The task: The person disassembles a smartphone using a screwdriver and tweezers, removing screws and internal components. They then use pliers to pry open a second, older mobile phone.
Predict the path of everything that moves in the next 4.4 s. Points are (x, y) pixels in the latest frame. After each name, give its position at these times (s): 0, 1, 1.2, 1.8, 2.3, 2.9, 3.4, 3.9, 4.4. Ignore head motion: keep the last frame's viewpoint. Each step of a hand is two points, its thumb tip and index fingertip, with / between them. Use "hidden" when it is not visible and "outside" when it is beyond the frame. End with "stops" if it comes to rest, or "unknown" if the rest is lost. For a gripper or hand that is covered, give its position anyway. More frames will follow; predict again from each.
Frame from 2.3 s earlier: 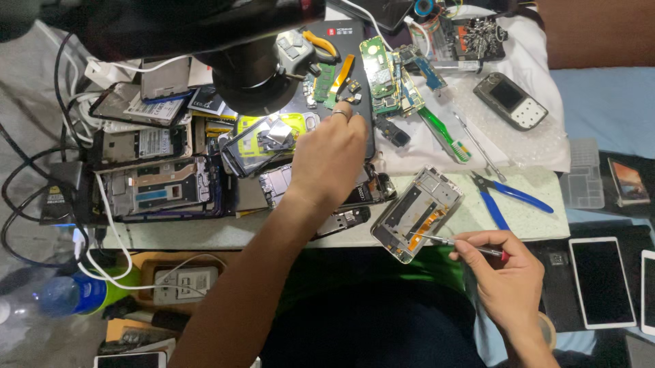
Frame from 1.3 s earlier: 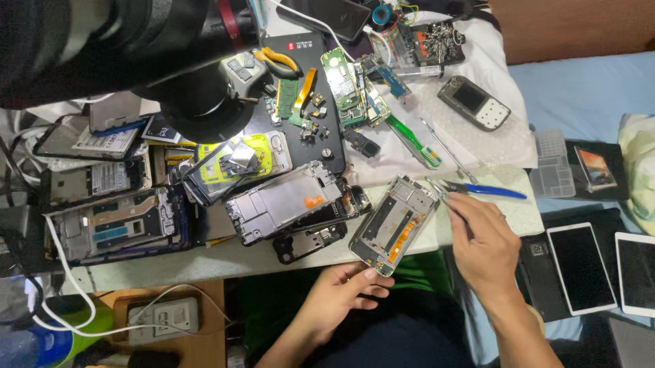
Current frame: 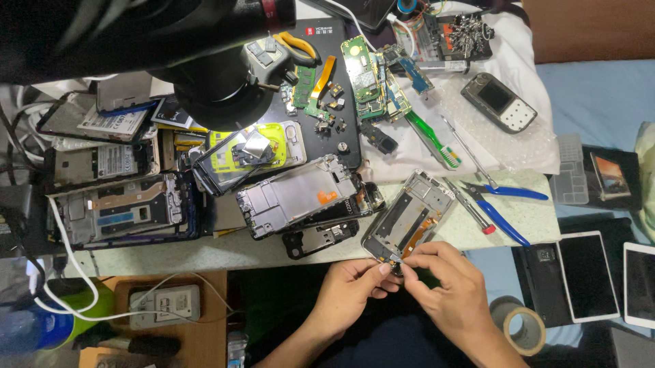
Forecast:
opened smartphone frame with orange flex cable: (409, 218) (410, 220) (410, 220) (397, 235) (394, 240) (407, 222) (409, 222) (403, 221) (407, 227)
left hand: (385, 266)/(397, 273) (382, 265)/(396, 270) (383, 267)/(397, 274) (381, 268)/(395, 275) (379, 267)/(394, 274) (378, 266)/(394, 274) (379, 268)/(393, 277) (380, 271)/(393, 278) (365, 258)/(378, 262)
right hand: (407, 268)/(411, 259) (418, 247)/(419, 243) (403, 237)/(403, 231) (353, 161)/(355, 157) (354, 184)/(353, 171) (398, 275)/(400, 256) (393, 275)/(396, 264) (391, 279)/(393, 267) (402, 256)/(403, 233)

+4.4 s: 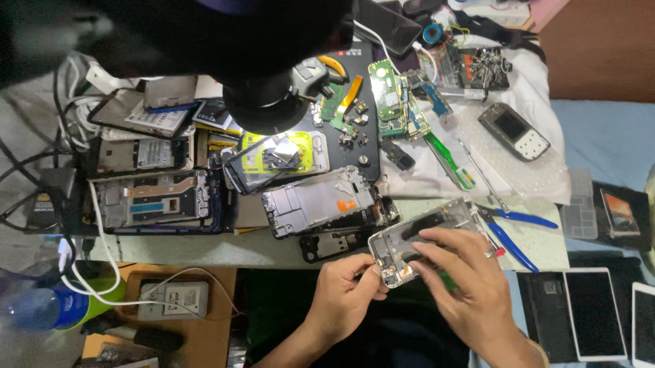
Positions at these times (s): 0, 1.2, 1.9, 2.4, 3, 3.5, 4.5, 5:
opened smartphone frame with orange flex cable: (422, 239) (411, 284) (407, 283) (408, 282) (413, 278) (415, 274) stops
thin silver metal pry tool: (482, 176) (482, 176) (482, 176) (482, 176) (482, 176) (482, 176) (520, 239) (503, 251)
small black speaker module: (381, 248) hidden hidden hidden (414, 235) stops
left hand: (378, 267)/(390, 272) (397, 265)/(406, 246) (399, 259)/(408, 245) (399, 259)/(409, 244) (399, 254)/(407, 237) stops
right hand: (416, 266)/(419, 244) (417, 257)/(414, 233) (417, 257)/(420, 233) (417, 254)/(428, 241) (417, 246)/(428, 224) (523, 211)/(530, 201) (531, 237)/(536, 232) (475, 245)/(475, 235)

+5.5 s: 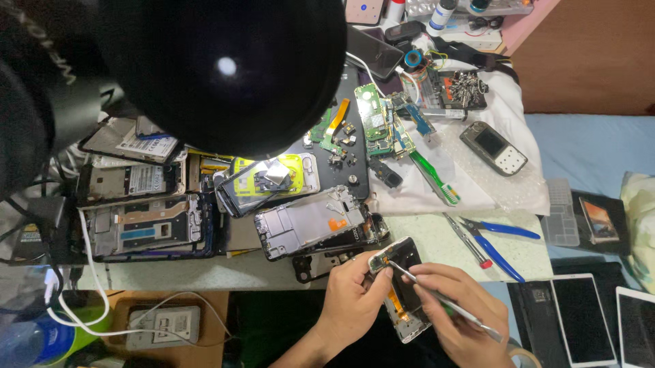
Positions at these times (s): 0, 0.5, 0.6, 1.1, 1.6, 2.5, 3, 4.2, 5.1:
opened smartphone frame with orange flex cable: (402, 288) (402, 279) (403, 271) (406, 266) (403, 271) (409, 263) (407, 269) (410, 287) (410, 291)
thin silver metal pry tool: (444, 301) (412, 315) (407, 315) (412, 307) (439, 293) (383, 298) (381, 305) hidden hidden
small black speaker module: (403, 250) (401, 247) (400, 245) (400, 240) (403, 242) (395, 237) (392, 242) (398, 245) (399, 251)
left hand: (389, 271)/(392, 260) (386, 268)/(391, 251) (386, 269)/(391, 248) (380, 268)/(393, 246) (378, 265)/(394, 249) (379, 259)/(385, 242) (376, 257)/(376, 258) (380, 255)/(382, 258) (380, 253)/(384, 254)
right hand: (421, 292)/(422, 275) (398, 299)/(407, 285) (393, 297)/(403, 285) (397, 290)/(409, 282) (417, 286)/(416, 273) (382, 294)/(386, 276) (377, 300)/(383, 285) (432, 249)/(418, 238) (409, 266)/(402, 253)

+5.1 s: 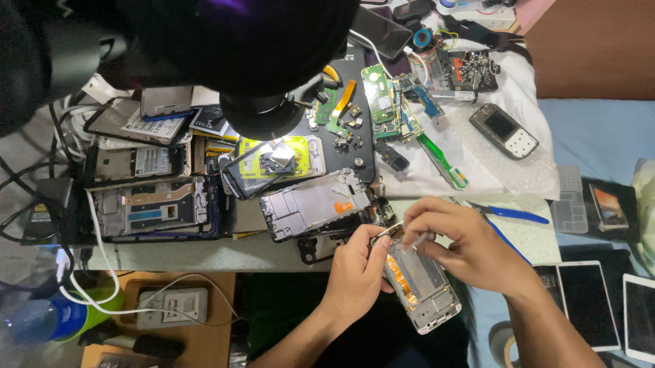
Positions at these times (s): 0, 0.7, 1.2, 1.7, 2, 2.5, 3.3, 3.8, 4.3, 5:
thin silver metal pry tool: hidden (455, 294) (445, 278) (497, 269) (485, 249) (469, 245) (446, 235) (456, 236) (431, 246) (421, 242)
small black speaker module: (407, 237) (419, 249) (421, 249) (448, 240) (448, 231) (439, 228) (436, 222) (436, 222) hidden hidden
left hand: (388, 239)/(392, 241) (387, 239)/(392, 240) (387, 239)/(392, 238) (386, 238)/(394, 237) (381, 237)/(395, 237) (380, 236)/(397, 235) (376, 233)/(397, 240) (398, 255)/(403, 234) (397, 259)/(400, 243) (398, 260)/(400, 246)
right hand: (417, 253)/(411, 240) (429, 276)/(422, 259) (413, 258)/(429, 231) (455, 242)/(454, 223) (455, 233)/(457, 215) (443, 228)/(450, 220) (432, 250)/(433, 237) (436, 246)/(440, 239) (410, 251)/(413, 232) (406, 253)/(411, 233)

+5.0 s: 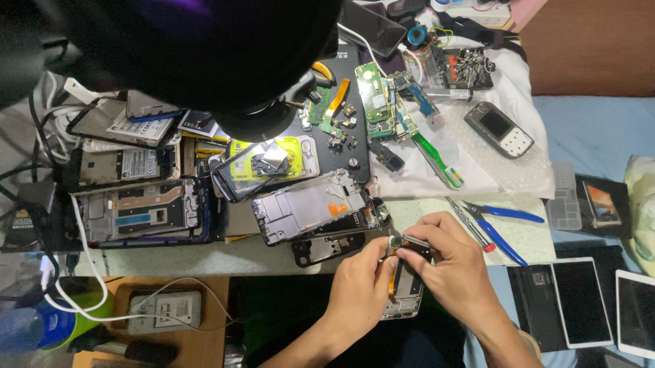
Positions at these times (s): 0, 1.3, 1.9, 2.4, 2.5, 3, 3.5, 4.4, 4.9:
opened smartphone frame with orange flex cable: (406, 279) (408, 279) (408, 274) (410, 274) (411, 274) (417, 267) (422, 264) (413, 242) (414, 245)
thin silver metal pry tool: (418, 242) (434, 235) (412, 230) (417, 222) (418, 222) (427, 218) (431, 214) (510, 212) (485, 256)
left hand: (394, 261)/(396, 246) (391, 253)/(394, 235) (390, 250)/(393, 236) (397, 248)/(393, 236) (401, 248)/(395, 237) (417, 245)/(399, 234) (425, 242)/(403, 233) (389, 232)/(387, 217) (386, 251)/(377, 234)
right hand: (402, 254)/(407, 233) (423, 245)/(416, 231) (397, 239)/(401, 224) (395, 232)/(395, 220) (398, 232)/(395, 220) (405, 228)/(401, 222) (408, 225)/(403, 218) (489, 210)/(473, 208) (451, 265)/(454, 254)

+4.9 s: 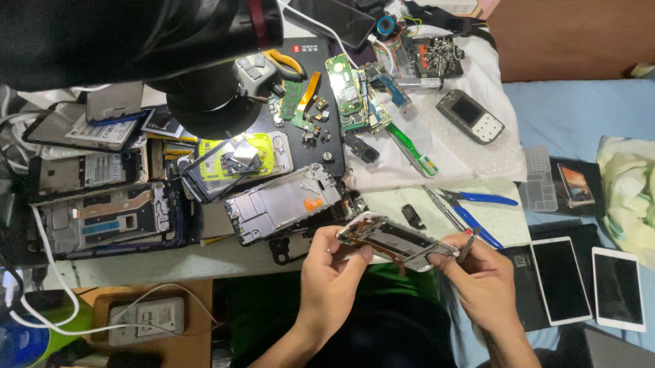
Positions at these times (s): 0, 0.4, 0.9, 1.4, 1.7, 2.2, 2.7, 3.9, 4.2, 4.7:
opened smartphone frame with orange flex cable: (396, 241) (391, 269) (390, 266) (383, 273) (385, 275) (389, 276) (389, 276) (385, 269) (391, 263) (396, 264)
thin silver metal pry tool: (466, 248) (457, 267) (433, 266) (466, 236) (445, 260) (427, 302) (469, 274) (411, 281) (425, 272) (448, 272)
left hand: (368, 249)/(359, 232) (379, 281)/(359, 254) (374, 276)/(369, 264) (367, 262)/(364, 242) (371, 258)/(370, 239) (374, 261)/(375, 240) (379, 268)/(375, 251) (383, 274)/(380, 260) (387, 280)/(383, 262) (387, 279)/(385, 261)
right hand: (434, 259)/(436, 247) (431, 276)/(422, 265) (408, 271)/(397, 261) (448, 244)/(433, 234) (430, 258)/(428, 249) (403, 284)/(404, 270) (438, 268)/(431, 257) (403, 265)/(402, 248) (402, 265)/(407, 255) (411, 266)/(414, 263)

